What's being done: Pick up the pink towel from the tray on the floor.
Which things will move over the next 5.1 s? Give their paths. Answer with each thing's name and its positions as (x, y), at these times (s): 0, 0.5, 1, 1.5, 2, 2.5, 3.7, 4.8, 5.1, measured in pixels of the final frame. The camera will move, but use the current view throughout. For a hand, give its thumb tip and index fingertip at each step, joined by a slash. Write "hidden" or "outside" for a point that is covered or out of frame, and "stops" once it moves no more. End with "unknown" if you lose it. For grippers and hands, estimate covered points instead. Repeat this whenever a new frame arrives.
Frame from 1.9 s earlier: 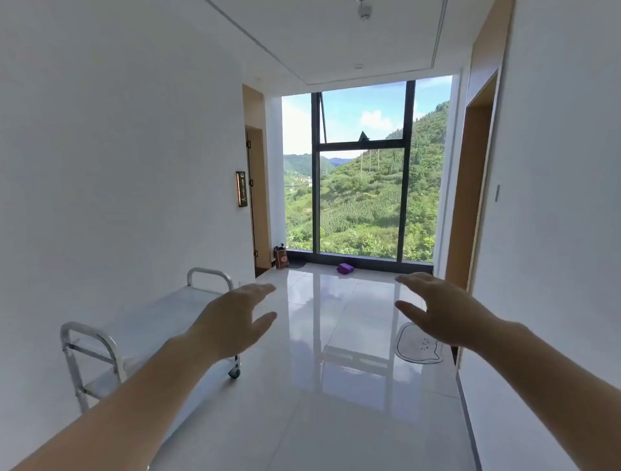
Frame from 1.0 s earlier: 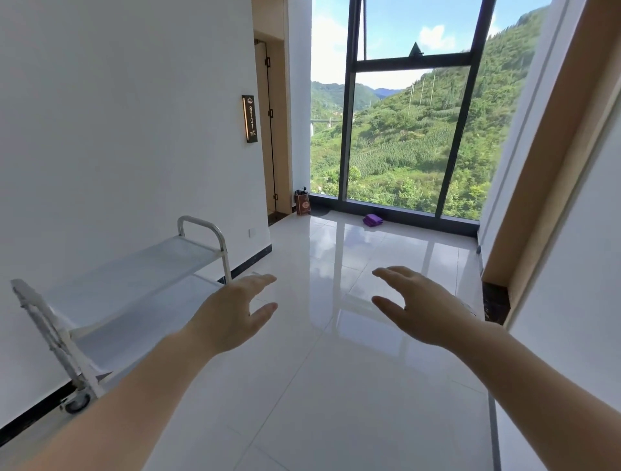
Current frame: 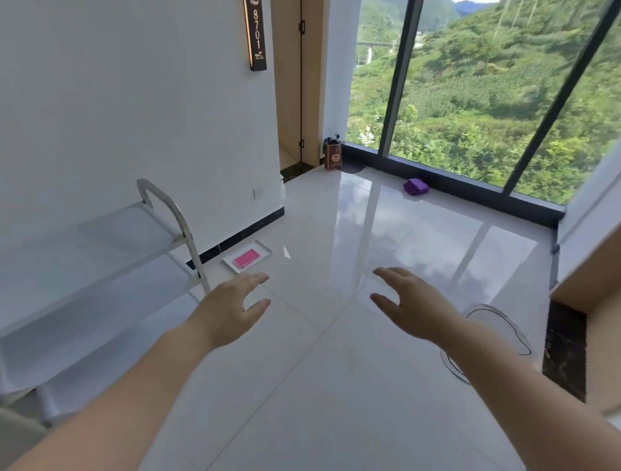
pink towel: (246, 258) (246, 258) (246, 258) (246, 258) (246, 258) (246, 258) (246, 258) (218, 213) (194, 169)
left hand: (267, 299)/(268, 273) (283, 233)/(279, 219) (267, 191)/(264, 182) (276, 167)/(270, 162) (264, 167)/(257, 165) (227, 163)/(222, 162) (237, 250)/(234, 252) (216, 218)/(210, 218) (188, 179)/(180, 177)
right hand: (371, 293)/(373, 266) (339, 223)/(337, 208) (319, 184)/(317, 176) (307, 155)/(303, 151) (290, 150)/(284, 147) (250, 148)/(245, 147) (252, 245)/(249, 246) (220, 207)/(218, 210) (196, 160)/(194, 162)

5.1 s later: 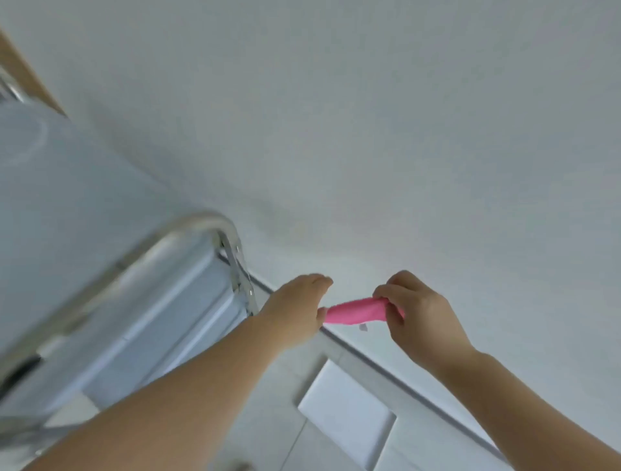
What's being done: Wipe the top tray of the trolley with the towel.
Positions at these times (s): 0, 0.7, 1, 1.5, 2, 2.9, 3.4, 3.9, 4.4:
pink towel: (359, 311) hidden hidden hidden outside outside outside (12, 333) (15, 333)

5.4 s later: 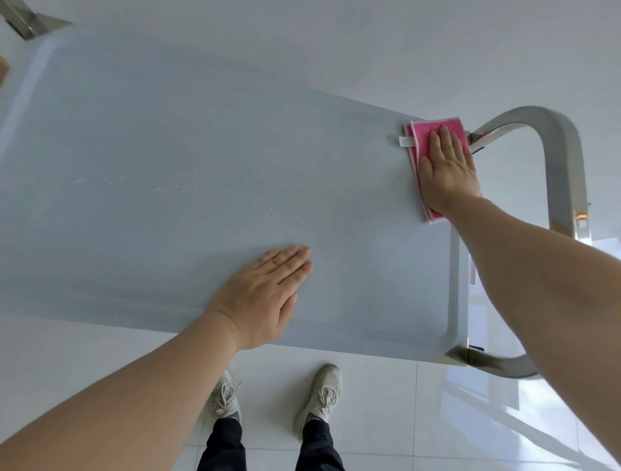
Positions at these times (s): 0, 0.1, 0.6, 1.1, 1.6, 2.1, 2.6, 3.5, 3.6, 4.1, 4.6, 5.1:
pink towel: (442, 169) (443, 169) (416, 262) (442, 290) (433, 189) (384, 195) (344, 296) (314, 253) (327, 222) (348, 139) (278, 236) (243, 288)
left hand: (292, 290)/(304, 263) (293, 289)/(305, 263) (291, 289)/(304, 264) (291, 287)/(303, 264) (292, 288)/(305, 262) (287, 288)/(304, 262) (278, 286)/(285, 272) (159, 270)/(179, 249) (157, 270)/(179, 249) (155, 268)/(177, 248) (146, 272)/(174, 250) (108, 266)/(136, 253)
right hand: (425, 158)/(436, 132) (424, 158)/(436, 132) (391, 254)/(403, 222) (422, 275)/(441, 248) (412, 176)/(427, 150) (358, 190)/(368, 158) (314, 294)/(322, 253) (286, 258)/(284, 220) (299, 225)/(301, 188) (321, 130)/(331, 99) (244, 233)/(254, 193) (211, 290)/(218, 244)

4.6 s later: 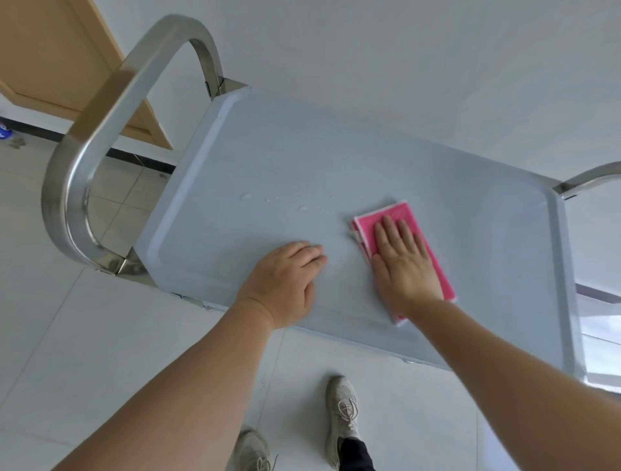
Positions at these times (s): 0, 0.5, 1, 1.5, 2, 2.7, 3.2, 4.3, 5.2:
pink towel: (404, 260) (380, 302) (358, 263) (381, 160) (357, 166) (302, 281) (298, 271) (283, 156) (239, 162)
left hand: (308, 278)/(319, 264) (285, 269)/(296, 262) (248, 253)/(258, 238) (244, 254)/(257, 238) (241, 259)/(254, 242) (238, 260)/(248, 240) (181, 252)/(193, 236) stops
right hand: (375, 255)/(379, 223) (352, 300)/(355, 262) (333, 270)/(319, 236) (357, 156)/(357, 132) (329, 162)/(333, 137) (284, 277)/(285, 241) (278, 269)/(275, 232) (259, 151)/(261, 125) (217, 161)/(210, 134)

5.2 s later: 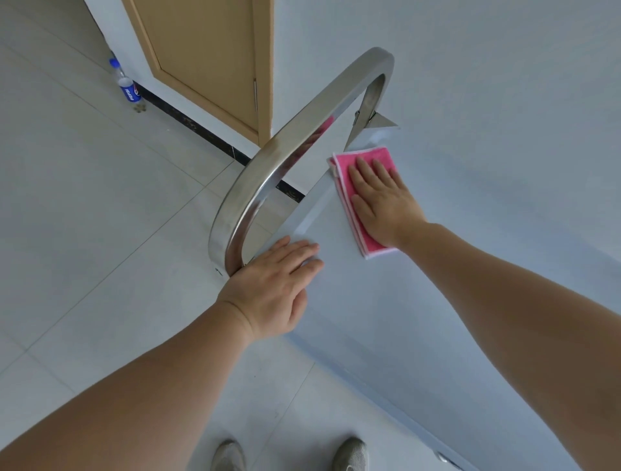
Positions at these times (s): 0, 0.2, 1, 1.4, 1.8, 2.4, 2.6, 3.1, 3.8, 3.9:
pink towel: (373, 200) (364, 222) (304, 286) (289, 308) (262, 313) (251, 292) (267, 298) (356, 345) (450, 384) (471, 396)
left hand: (302, 285)/(314, 264) (301, 283)/(312, 266) (203, 392)/(217, 384) (201, 406)/(217, 396) (186, 465)/(205, 446) outside outside outside outside outside
right hand: (353, 194)/(352, 164) (344, 217)/(340, 183) (281, 289)/(278, 243) (262, 323)/(254, 272) (264, 338)/(220, 313) (233, 321)/(204, 272) (269, 326)/(236, 293) (363, 372)/(330, 342) (455, 417)/(423, 384) (477, 428)/(443, 394)

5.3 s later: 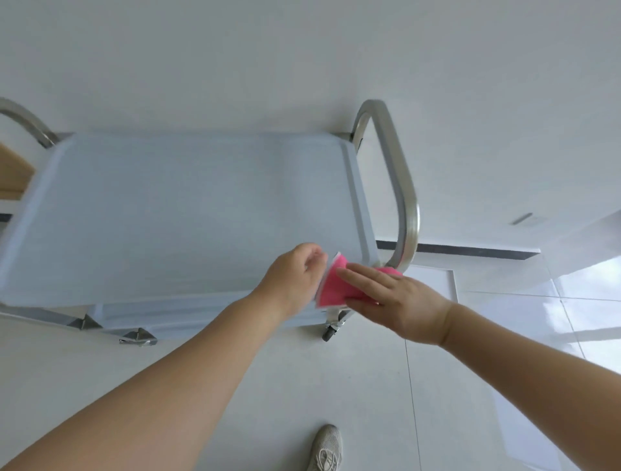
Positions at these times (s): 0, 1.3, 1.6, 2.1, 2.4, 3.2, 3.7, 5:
pink towel: (351, 284) (397, 262) (416, 224) (400, 211) (394, 185) (362, 110) (355, 109) (178, 134)
left hand: (325, 254)/(327, 254) (358, 241)/(364, 247) (379, 213)/(381, 213) (348, 218)/(360, 212) (310, 200)/(325, 194) (299, 137)/(310, 127) (294, 125)/(306, 121) (171, 122)/(177, 121)
right hand: (361, 299)/(348, 293) (444, 272)/(428, 271) (449, 217)/(449, 203) (392, 211)/(417, 196) (390, 189)/(420, 162) (365, 115)/(374, 94) (364, 127)/(366, 123) (217, 175)/(197, 125)

